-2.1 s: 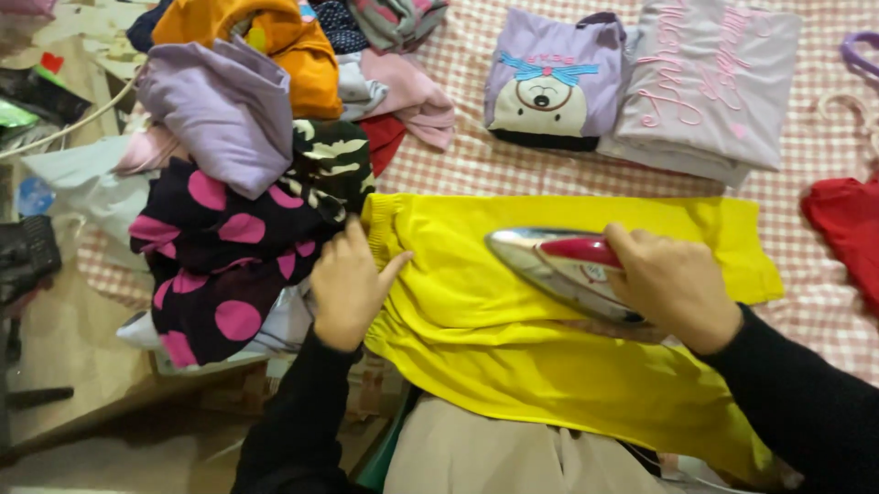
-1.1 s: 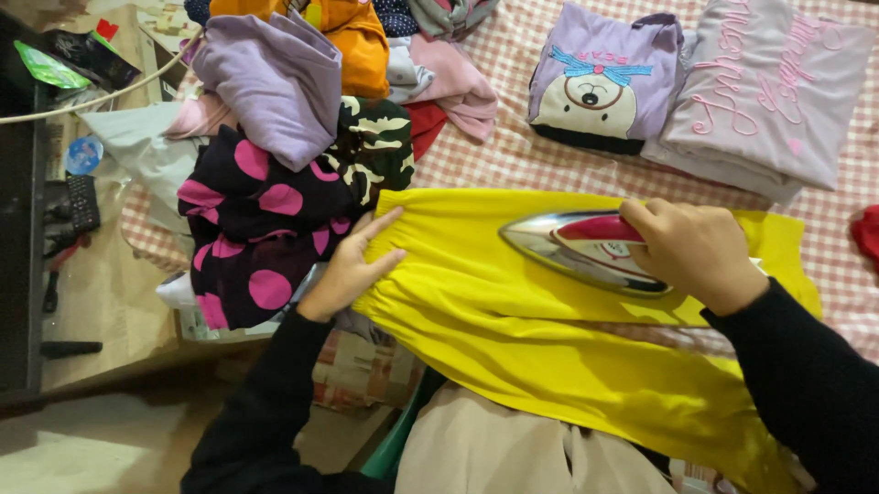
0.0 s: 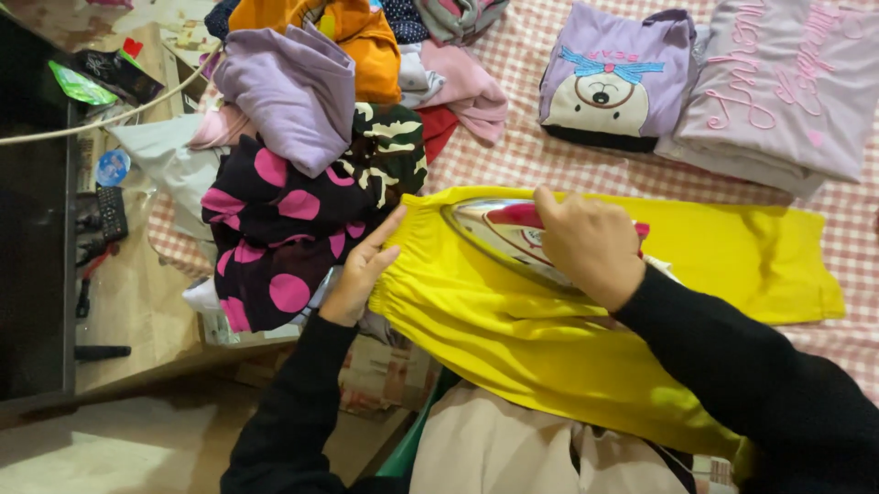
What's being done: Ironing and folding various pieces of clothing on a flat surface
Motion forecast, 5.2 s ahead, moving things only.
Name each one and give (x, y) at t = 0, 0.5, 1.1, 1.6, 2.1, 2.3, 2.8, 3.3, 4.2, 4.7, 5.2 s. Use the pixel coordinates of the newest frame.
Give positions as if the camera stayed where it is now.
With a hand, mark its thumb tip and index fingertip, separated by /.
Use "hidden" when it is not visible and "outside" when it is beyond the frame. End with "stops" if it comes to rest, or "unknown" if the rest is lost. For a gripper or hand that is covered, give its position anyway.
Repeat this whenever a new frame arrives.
red and white clothes iron: (522, 236) (505, 247) (514, 251) (537, 241) (614, 244) (649, 241) (696, 241) (698, 253) (739, 278) (629, 265) (572, 254)
yellow pants: (543, 310) (542, 311) (541, 314) (534, 307) (547, 294) (553, 292) (554, 289) (554, 285) (555, 290) (552, 292) (552, 303)
left hand: (401, 255)/(406, 213) (404, 257)/(411, 219) (406, 258)/(415, 221) (416, 262)/(417, 215) (418, 262)/(415, 213) (418, 264)/(416, 213) (419, 263)/(416, 212) (418, 263)/(415, 211) (417, 265)/(414, 213) stops
right hand: (552, 222)/(551, 214) (532, 227)/(528, 222) (545, 233)/(543, 231) (571, 226)/(569, 222) (658, 227)/(658, 226) (706, 228)/(707, 224) (753, 225)/(757, 223) (751, 238)/(749, 238) (803, 277)/(815, 270) (673, 256)/(674, 245) (599, 236)/(591, 224)

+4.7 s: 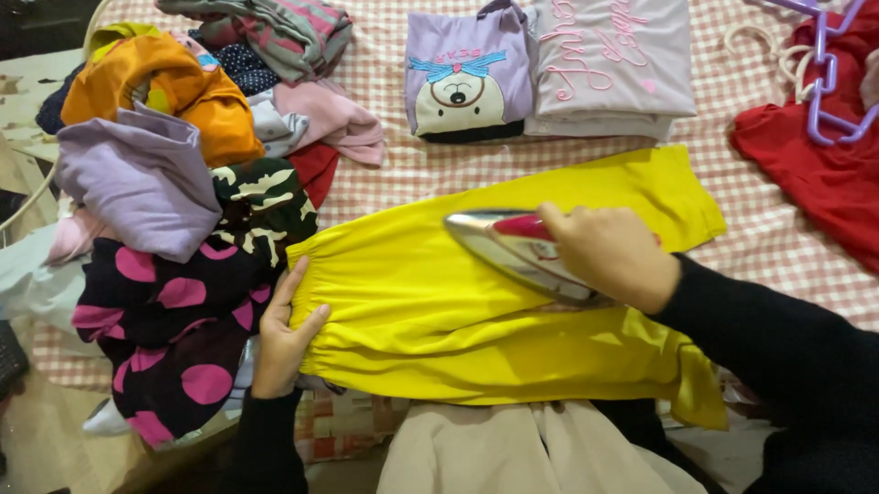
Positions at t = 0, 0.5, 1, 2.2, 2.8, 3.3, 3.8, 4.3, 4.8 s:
red and white clothes iron: (529, 251) (475, 257) (517, 218) (569, 226) (456, 268) (442, 250) (428, 274) (431, 267) (456, 235)
yellow pants: (474, 295) (477, 306) (472, 294) (470, 301) (478, 318) stops
right hand: (562, 232)/(561, 222) (493, 233)/(483, 224) (548, 195)/(535, 180) (604, 211)/(596, 194) (479, 245)/(469, 237) (467, 218)/(464, 214) (452, 245)/(445, 241) (454, 236)/(450, 232) (478, 207)/(478, 205)

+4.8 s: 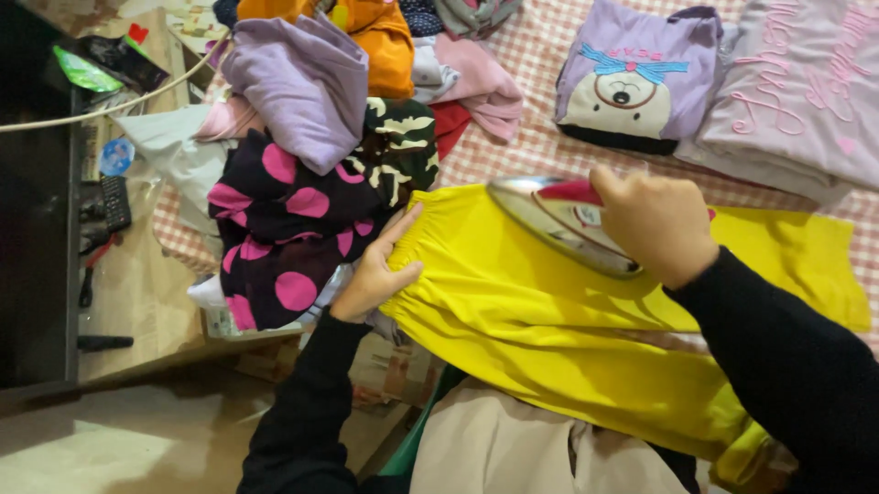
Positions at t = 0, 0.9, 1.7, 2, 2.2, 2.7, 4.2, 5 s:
red and white clothes iron: (573, 220) (724, 220) outside outside outside outside outside outside
yellow pants: (563, 313) (565, 288) (570, 287) (559, 284) (561, 284) (566, 285) (580, 294) (556, 288)
left hand: (420, 266)/(422, 206) (418, 261)/(418, 203) (410, 256)/(410, 201) (401, 254)/(409, 197) (400, 252)/(407, 196) (400, 258)/(407, 201) (436, 254)/(436, 207) (455, 325)/(506, 307)
right hand: (608, 198)/(608, 196) (741, 218)/(747, 196) outside outside outside outside (850, 432)/outside (761, 471)/(721, 444)

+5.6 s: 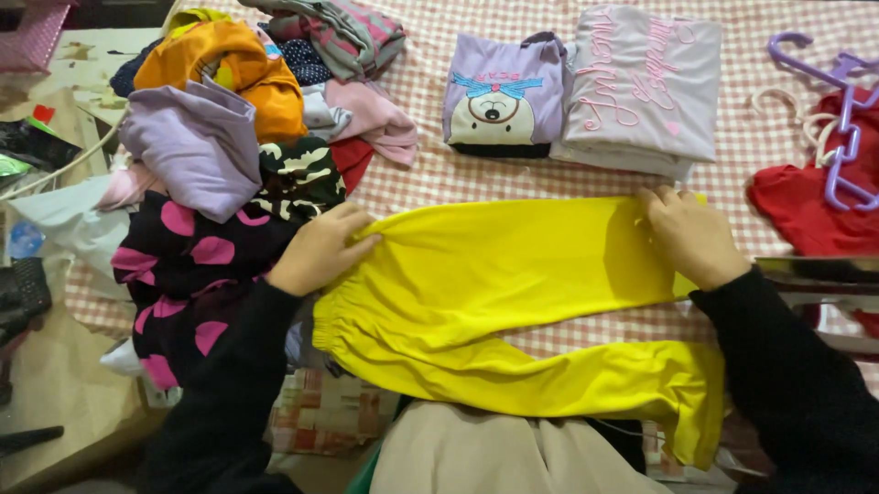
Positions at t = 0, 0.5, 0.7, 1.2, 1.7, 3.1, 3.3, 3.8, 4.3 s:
yellow pants: (488, 302) (440, 264) (441, 234) (479, 199) (483, 204) (476, 206) (479, 197) (459, 180) (464, 176)
left hand: (374, 240)/(368, 228) (308, 190)/(318, 184) (302, 127)/(311, 128) (374, 134)/(364, 87) (381, 211)/(362, 181) (383, 180)/(349, 132) (372, 154)/(352, 135) (344, 125)/(331, 102) (345, 126)/(333, 97)
right hand: (651, 228)/(643, 191) (754, 160)/(752, 149) (815, 121)/(808, 105) (621, 189)/(631, 162) (630, 330)/(638, 318) (698, 263)/(680, 242) (713, 269)/(702, 241) (647, 250)/(653, 239) (672, 205)/(674, 197)

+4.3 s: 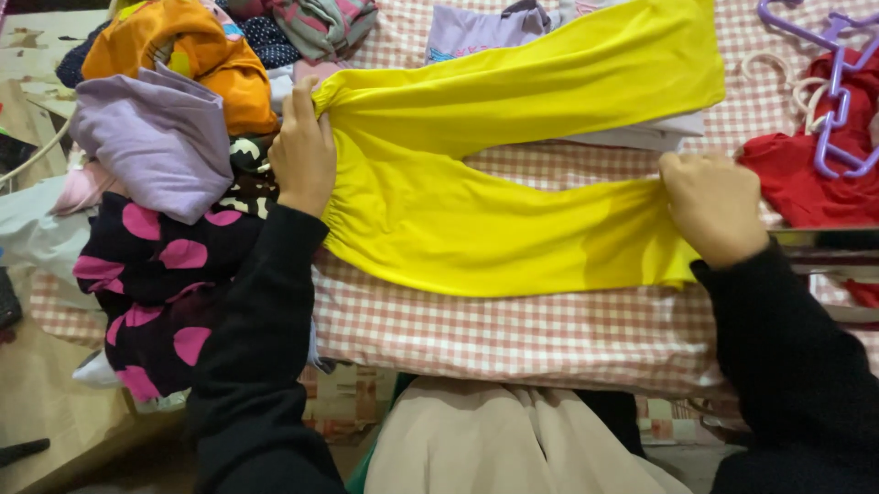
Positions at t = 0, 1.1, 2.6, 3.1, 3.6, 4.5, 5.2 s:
red and white clothes iron: (835, 263) (835, 263) (835, 263) (835, 263) outside (461, 289) (437, 253)
yellow pants: (456, 162) (462, 185) stops
left hand: (326, 113)/(311, 83) (389, 279)/(378, 262) (415, 378)/(455, 333) (411, 348)/(455, 333) (413, 347)/(448, 329) (411, 347)/(420, 329) (410, 341)/(418, 319)
right hand: (674, 186)/(676, 178) (652, 346)/(657, 318) (620, 382)/(594, 336) (765, 350)/(834, 318) (859, 311)/outside (538, 284)/(479, 246) (476, 240)/(438, 214)

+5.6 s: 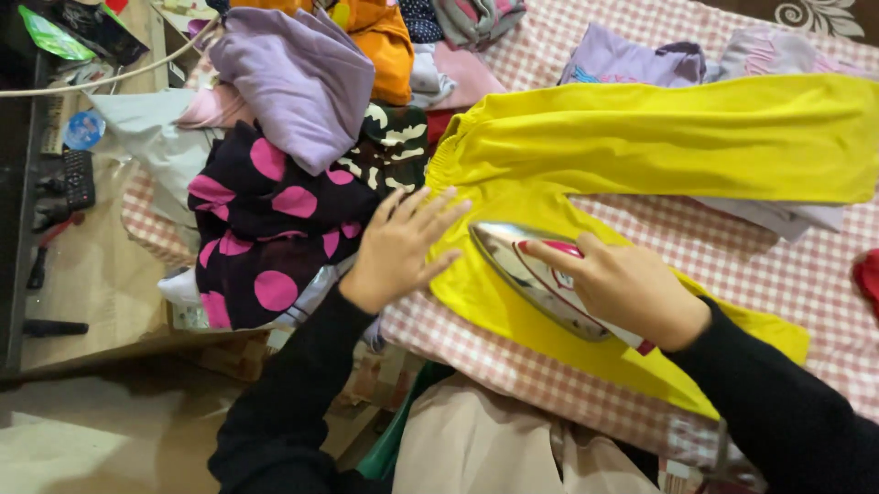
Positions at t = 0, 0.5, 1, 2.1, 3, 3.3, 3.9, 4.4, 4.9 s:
red and white clothes iron: (549, 277) (561, 269) (526, 273) (660, 262) (667, 276) (640, 328) (658, 318) (687, 310) (672, 350)
left hand: (459, 258)/(461, 209) (436, 255)/(429, 192) (433, 275)/(426, 186) (433, 280)/(429, 189) (433, 278)/(446, 211) (432, 280)/(444, 212) (432, 277)/(445, 210) (433, 275)/(447, 211) (432, 276)/(442, 201)
right hand: (580, 274)/(529, 238) (583, 269)/(539, 233) (549, 271)/(506, 240) (693, 274)/(671, 209) (701, 282)/(719, 261) (681, 350)/(659, 307) (693, 328)/(693, 300) (729, 321)/(722, 288) (711, 373)/(693, 336)

